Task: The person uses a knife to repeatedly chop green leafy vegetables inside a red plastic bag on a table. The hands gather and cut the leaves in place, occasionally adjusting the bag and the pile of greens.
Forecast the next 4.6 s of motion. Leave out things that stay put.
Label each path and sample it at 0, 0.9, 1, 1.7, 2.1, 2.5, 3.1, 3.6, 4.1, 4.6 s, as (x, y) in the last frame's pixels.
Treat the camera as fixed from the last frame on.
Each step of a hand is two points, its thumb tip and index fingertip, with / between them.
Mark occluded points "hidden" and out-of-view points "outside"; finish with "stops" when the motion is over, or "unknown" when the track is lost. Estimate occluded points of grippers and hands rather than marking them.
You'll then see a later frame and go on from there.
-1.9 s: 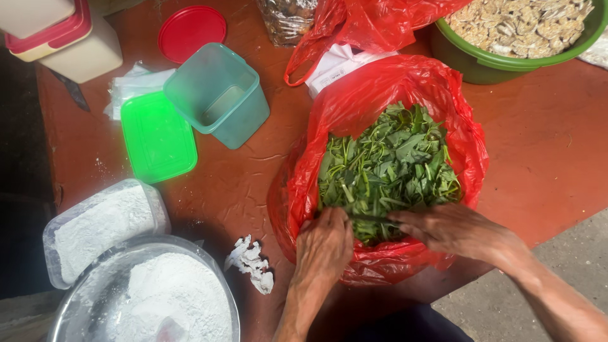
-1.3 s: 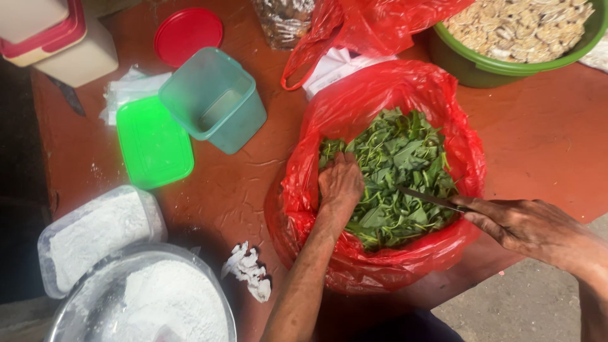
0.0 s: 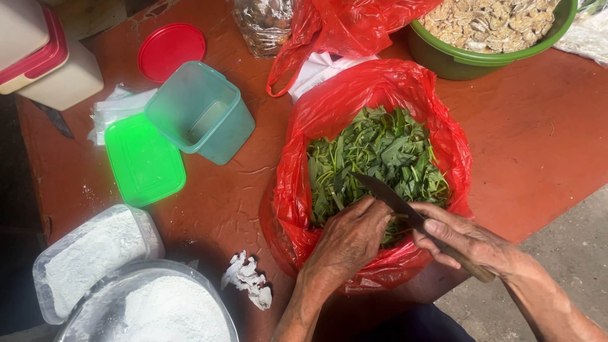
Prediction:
dark-bladed kitchen knife: (418, 221) (417, 224) (417, 230) (398, 227) (394, 224) (379, 240) (396, 189) (419, 198) (392, 208) (391, 219)
left hand: (388, 220)/(397, 210) (380, 202)/(391, 208) (381, 202)/(392, 209) (378, 207)/(389, 223) (370, 210)/(383, 221) (364, 227)/(377, 234) (338, 215)/(340, 210) (343, 206)/(341, 205) (364, 217)/(370, 216) (377, 220)/(375, 216)
right hand: (428, 221)/(402, 207) (428, 239)/(415, 210) (430, 245)/(415, 211) (411, 244)/(403, 213) (401, 241)/(392, 211) (391, 254)/(383, 224) (401, 204)/(395, 179) (422, 201)/(411, 181) (408, 217)/(389, 201) (403, 228)/(385, 213)

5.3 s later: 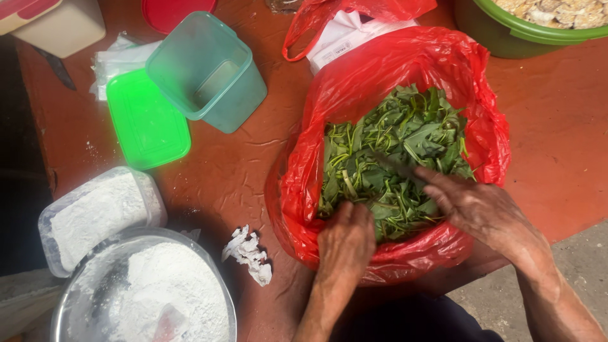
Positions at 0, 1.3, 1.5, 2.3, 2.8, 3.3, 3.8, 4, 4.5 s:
dark-bladed kitchen knife: (418, 179) (445, 158) (426, 176) (446, 172) (447, 135) (431, 199) (452, 160) (463, 149) (492, 257)
open red plastic bag of greens: (387, 154) (385, 156) (385, 157) (381, 155) (373, 151) (378, 153) (387, 155) stops
pile of green leafy vegetables: (394, 160) (392, 165) (390, 166) (390, 164) (385, 161) (382, 167) (391, 167) (391, 164) (390, 174)
left hand: (365, 214)/(363, 214) (361, 271)/(369, 254) (362, 274)/(368, 267) (370, 277)/(374, 274) (383, 282)/(381, 270) (423, 272)/(417, 244) (335, 198)/(334, 183) (341, 208)/(343, 203) (344, 201)/(340, 186)
right hand: (425, 199)/(417, 169) (440, 165)/(432, 150) (429, 191)/(413, 173) (452, 194)/(445, 183) (475, 155)/(473, 139) (441, 209)/(418, 194) (470, 174)/(449, 152) (486, 164)/(463, 143) (506, 259)/(483, 249)

